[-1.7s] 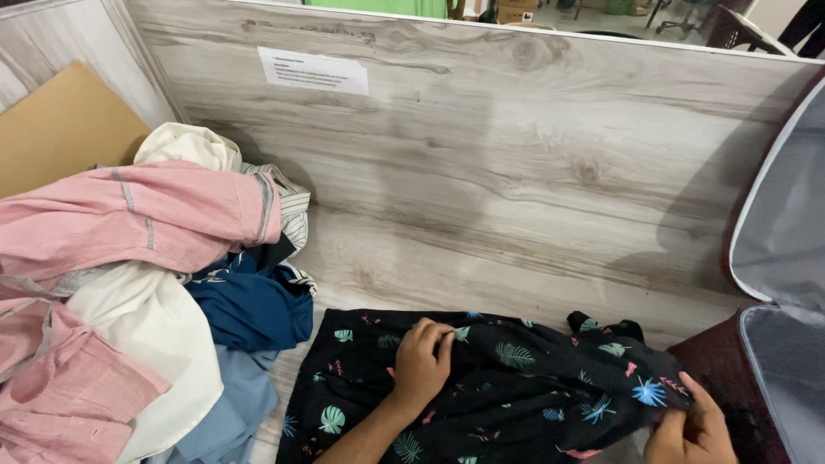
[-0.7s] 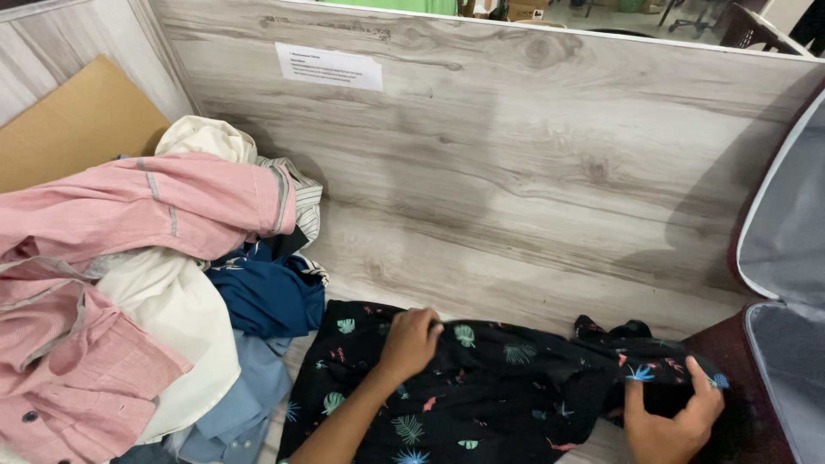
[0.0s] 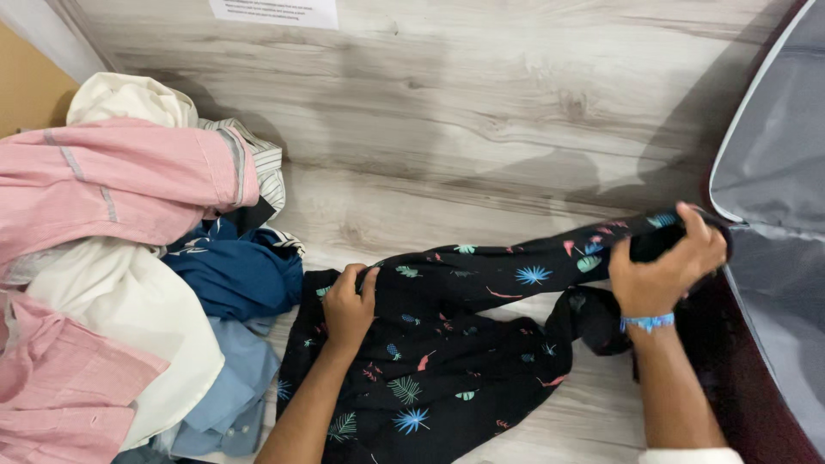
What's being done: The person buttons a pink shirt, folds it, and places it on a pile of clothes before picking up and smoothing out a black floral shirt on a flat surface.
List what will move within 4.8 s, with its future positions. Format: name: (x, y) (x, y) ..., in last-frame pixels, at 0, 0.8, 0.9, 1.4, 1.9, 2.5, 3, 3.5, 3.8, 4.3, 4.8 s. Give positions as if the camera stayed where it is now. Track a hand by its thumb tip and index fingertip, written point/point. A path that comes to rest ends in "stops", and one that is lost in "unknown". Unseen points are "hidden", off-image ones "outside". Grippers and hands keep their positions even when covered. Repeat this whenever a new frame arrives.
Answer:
black floral garment: (445, 342) (461, 334) (464, 335) (450, 332) (447, 333) (448, 332) (458, 328) (468, 333) (496, 333) (515, 336) (525, 334)
left hand: (374, 269)/(364, 268) (442, 406)/(444, 341) (424, 427)/(433, 347) (388, 435)/(396, 350) (391, 440)/(397, 352) (391, 438)/(396, 353) (343, 442)/(348, 382) (390, 447)/(387, 389) (464, 448)/(440, 387) (457, 391)/(445, 348) (453, 387)/(443, 372)
right hand: (628, 235)/(677, 207) (601, 352)/(605, 323) (620, 346)/(623, 318) (665, 315)/(647, 292) (591, 345)/(589, 329) (593, 326)/(603, 296) (576, 348)/(591, 339) (528, 401)/(528, 383) (549, 384)/(572, 352) (590, 372)/(588, 331) (550, 429)/(552, 371)

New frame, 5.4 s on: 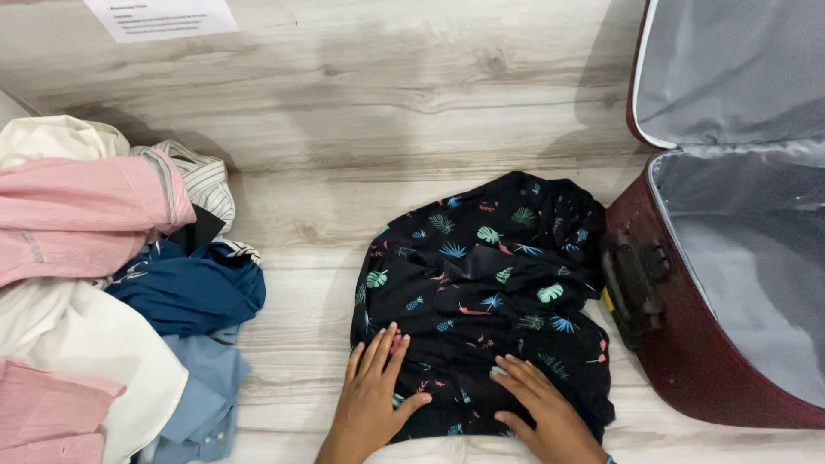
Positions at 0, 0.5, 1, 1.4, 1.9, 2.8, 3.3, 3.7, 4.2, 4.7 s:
black floral garment: (483, 307) (487, 304) (485, 306) (489, 313) (480, 308) (480, 318) (498, 323) (499, 333) (459, 341) (431, 350)
left hand: (433, 396)/(406, 334) (428, 434)/(430, 392) (389, 399)/(396, 378) (363, 387)/(375, 357) (324, 401)/(329, 362) (389, 388)/(387, 366) (379, 406)/(364, 361) (406, 403)/(393, 339) (410, 378)/(373, 326) (394, 364)/(357, 322)
right hand: (495, 418)/(493, 371) (503, 438)/(503, 396) (516, 416)/(519, 405) (557, 418)/(543, 383) (615, 419)/(607, 393) (538, 419)/(536, 387) (566, 421)/(582, 396) (541, 409)/(543, 355) (501, 357)/(483, 332) (485, 327)/(475, 299)

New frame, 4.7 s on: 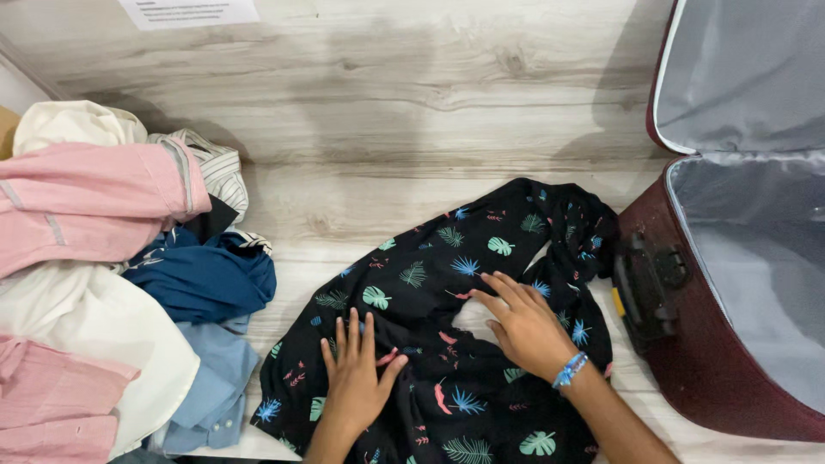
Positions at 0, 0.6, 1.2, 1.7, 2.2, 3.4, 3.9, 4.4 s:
black floral garment: (436, 342) (418, 347) (418, 343) (417, 340) (401, 352) (401, 342) (402, 336) (404, 332)
left hand: (398, 354)/(361, 310) (345, 356)/(335, 314) (394, 293)/(377, 269) (318, 286)/(322, 290) (303, 286)/(309, 288) (305, 283)/(307, 284) (296, 275)/(299, 281) (291, 270)/(295, 277)
right hand: (491, 321)/(482, 293) (488, 307)/(490, 276) (561, 268)/(569, 254) (567, 247)/(592, 230) (517, 279)/(527, 251) (579, 151)/(590, 120) (544, 209)/(542, 198) (542, 209)/(543, 188)

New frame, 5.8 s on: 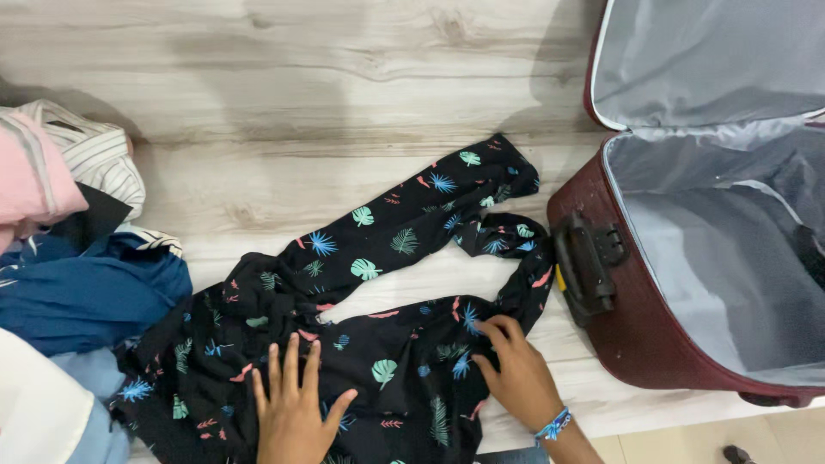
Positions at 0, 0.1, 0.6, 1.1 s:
black floral garment: (346, 338) (344, 339) (338, 350) (318, 355)
left hand: (355, 389)/(315, 337) (341, 391)/(306, 329) (283, 434)/(272, 330) (252, 446)/(248, 335)
right hand: (475, 358)/(478, 322) (475, 389)/(471, 343) (538, 307)/(515, 267) (587, 267)/(591, 268)

